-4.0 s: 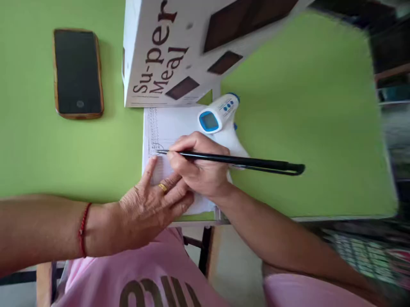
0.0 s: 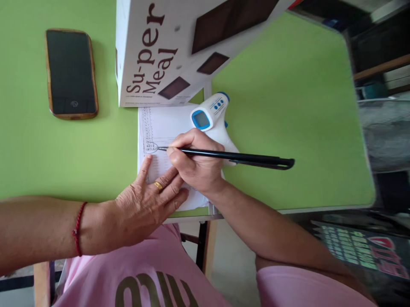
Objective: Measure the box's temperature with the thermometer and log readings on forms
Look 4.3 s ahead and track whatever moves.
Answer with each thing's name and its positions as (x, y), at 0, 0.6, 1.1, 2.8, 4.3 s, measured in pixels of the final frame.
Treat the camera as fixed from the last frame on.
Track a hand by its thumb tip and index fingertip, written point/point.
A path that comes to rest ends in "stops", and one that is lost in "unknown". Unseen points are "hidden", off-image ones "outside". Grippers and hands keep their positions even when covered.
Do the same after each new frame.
black pen: (220, 154) (216, 156) (215, 156) (166, 155) (166, 155)
white and blue infrared thermometer: (214, 122) (214, 122) (214, 122) (206, 123) (205, 134)
white Su-per Meal box: (183, 37) (183, 37) (183, 37) hidden (199, 24)
right hand: (168, 146)/(173, 156) (165, 146)/(172, 157) (165, 148)/(172, 157) (185, 136)/(210, 128) (184, 148)/(173, 137)

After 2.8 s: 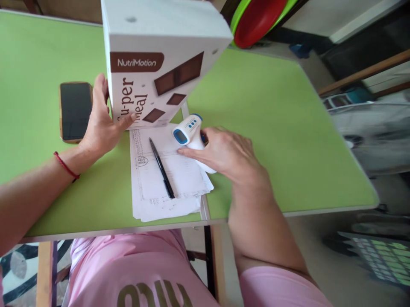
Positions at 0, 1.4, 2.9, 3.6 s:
white and blue infrared thermometer: (193, 139) (181, 149) (185, 151) (217, 137)
right hand: (177, 151)/(197, 143) (167, 161)/(160, 153) (165, 163)/(166, 157) (190, 149)/(191, 145)

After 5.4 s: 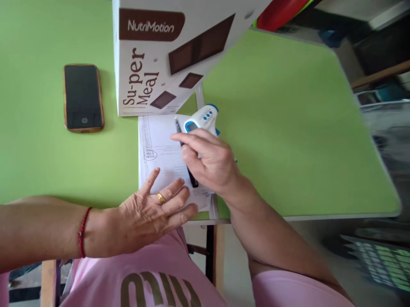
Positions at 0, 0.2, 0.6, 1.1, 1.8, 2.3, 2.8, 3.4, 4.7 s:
black pen: (186, 154) (197, 155) (231, 159) (212, 170) (204, 171) (207, 170) (207, 171) (208, 170) (214, 167)
left hand: (165, 229)/(193, 210) (165, 220)/(189, 202) (164, 218)/(185, 201) (162, 222)/(186, 201) (162, 218)/(189, 203) (161, 218)/(188, 203) (161, 219)/(189, 202) (160, 218)/(187, 201) (161, 218)/(185, 202)

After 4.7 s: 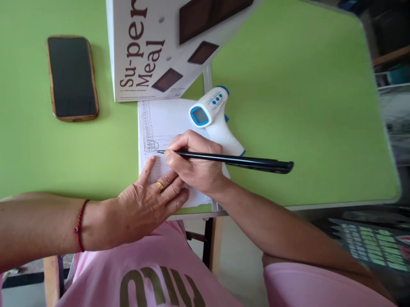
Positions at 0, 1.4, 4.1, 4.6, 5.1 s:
black pen: (219, 158) (219, 156) hidden (182, 167) (182, 167)
white and blue infrared thermometer: (215, 118) (215, 118) (202, 136) (192, 132) (194, 133)
left hand: (161, 211)/(185, 193) (160, 212)/(185, 194) (145, 82)/(130, 66) (155, 108)/(137, 69) (151, 107)/(131, 64)
right hand: (165, 150)/(174, 159) (164, 147)/(173, 155) (173, 162)/(168, 149) (162, 154)/(162, 142) (166, 152)/(161, 147)

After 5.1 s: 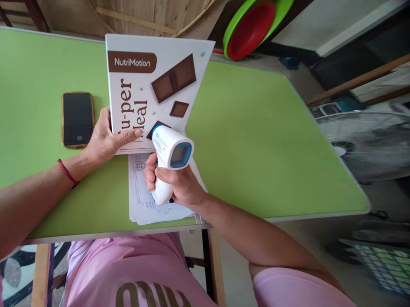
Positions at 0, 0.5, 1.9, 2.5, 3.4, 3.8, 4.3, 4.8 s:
black pen: (164, 183) (164, 183) (164, 183) (164, 183) (216, 181) (197, 175) (189, 180) (188, 181)
white and blue infrared thermometer: (169, 157) (167, 157) (195, 134) (187, 138) (189, 145) stops
right hand: (150, 171)/(148, 168) (146, 171)/(150, 173) (180, 144)/(193, 144) (176, 147)/(183, 135) (186, 163)/(176, 158) (153, 173)/(154, 171) (148, 175)/(150, 180) (148, 175)/(151, 181)

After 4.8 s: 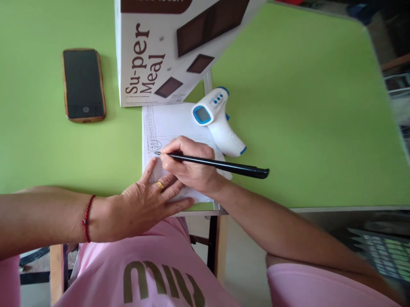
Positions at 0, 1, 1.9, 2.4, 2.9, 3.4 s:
black pen: (208, 162) (210, 160) (212, 160) (218, 157) (217, 157) (214, 156)
right hand: (161, 155)/(164, 162) (163, 155)/(166, 161) (164, 153)/(169, 161) (168, 151)/(174, 158) (167, 152)/(174, 159) (165, 151)/(171, 157)

